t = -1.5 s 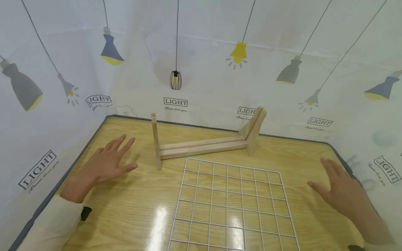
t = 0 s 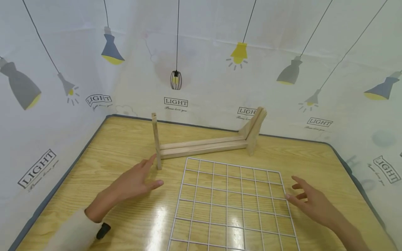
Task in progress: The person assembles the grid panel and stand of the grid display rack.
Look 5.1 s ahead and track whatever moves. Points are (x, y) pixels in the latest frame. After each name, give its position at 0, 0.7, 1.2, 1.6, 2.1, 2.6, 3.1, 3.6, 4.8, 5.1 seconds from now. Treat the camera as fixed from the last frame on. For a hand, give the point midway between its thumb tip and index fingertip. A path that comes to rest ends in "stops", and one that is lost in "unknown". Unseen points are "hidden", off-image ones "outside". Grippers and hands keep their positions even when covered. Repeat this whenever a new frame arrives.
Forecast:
white wire grid panel: (234, 208) (234, 208) (234, 208) (234, 208) (234, 209) (235, 207) (236, 200) (237, 189) (237, 179) (238, 175)
left hand: (161, 165) (174, 171) (181, 176) (183, 176) (181, 175) (183, 178) (183, 177) (184, 166) (183, 152) (182, 150)
right hand: (284, 183) (279, 193) (278, 196) (284, 197) (284, 201) (285, 210) (286, 203) (289, 191) (291, 174) (292, 171)

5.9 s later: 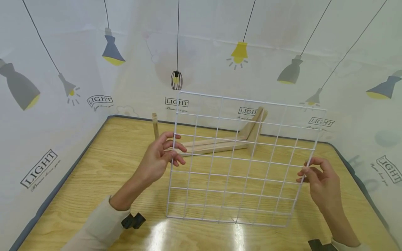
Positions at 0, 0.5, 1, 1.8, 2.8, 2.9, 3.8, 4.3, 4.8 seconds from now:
white wire grid panel: (239, 167) (237, 162) (237, 159) (237, 158) (241, 159) (241, 159) (247, 156) (249, 155) (251, 155)
left hand: (181, 143) (179, 142) (178, 140) (178, 140) (179, 143) (179, 143) (169, 131) (154, 121) (162, 127)
right hand: (299, 164) (301, 161) (302, 159) (254, 170) (231, 160) (231, 159) (239, 156) (242, 155) (243, 155)

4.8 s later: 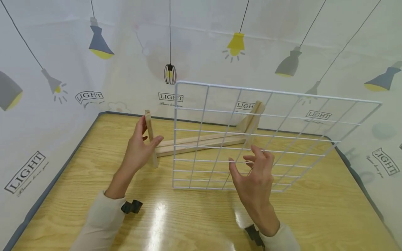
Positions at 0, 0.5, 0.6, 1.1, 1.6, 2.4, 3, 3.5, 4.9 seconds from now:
white wire grid panel: (249, 152) (250, 152) (250, 152) (252, 152) (253, 151) (251, 151) (256, 136) (254, 121) (261, 85)
wooden rack stand: (200, 143) (200, 143) (201, 143) (205, 148) (212, 154) (215, 158) stops
left hand: (156, 124) (156, 128) (156, 128) (159, 130) (165, 133) (169, 135) stops
right hand: (240, 152) (241, 152) (241, 152) (243, 152) (245, 151) (243, 151) (244, 137) (244, 124) (254, 92)

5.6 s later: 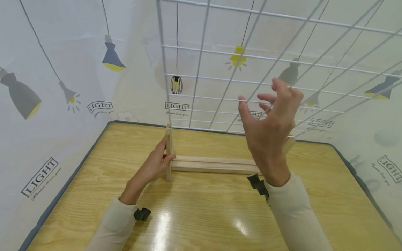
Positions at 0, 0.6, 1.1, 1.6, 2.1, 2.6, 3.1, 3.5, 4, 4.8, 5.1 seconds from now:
white wire grid panel: (261, 84) (258, 81) (255, 79) (253, 78) (252, 79) (250, 78) (247, 78) (245, 80) (244, 83) stops
left hand: (174, 143) (174, 143) (174, 142) (174, 143) (174, 143) (174, 143) (174, 143) (174, 142) (173, 135) (178, 122) (177, 122)
right hand: (256, 90) (252, 87) (247, 86) (246, 85) (244, 85) (243, 85) (240, 85) (239, 88) (236, 91) (237, 93) (255, 99)

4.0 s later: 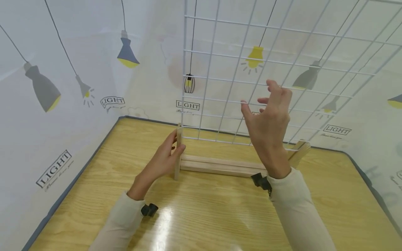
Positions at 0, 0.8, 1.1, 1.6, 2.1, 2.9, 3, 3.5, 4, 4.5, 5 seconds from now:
white wire grid panel: (261, 85) (260, 87) (261, 87) (261, 87) (261, 87) (261, 88) (261, 88) (258, 94) (258, 97) stops
left hand: (184, 135) (189, 122) stops
right hand: (253, 92) (253, 95) (273, 102) (321, 127) (302, 131) stops

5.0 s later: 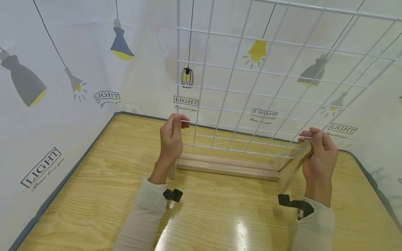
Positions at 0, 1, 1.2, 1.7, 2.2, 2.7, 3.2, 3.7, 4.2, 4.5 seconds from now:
white wire grid panel: (261, 96) (258, 103) (258, 103) (259, 105) (258, 106) (258, 108) (258, 109) stops

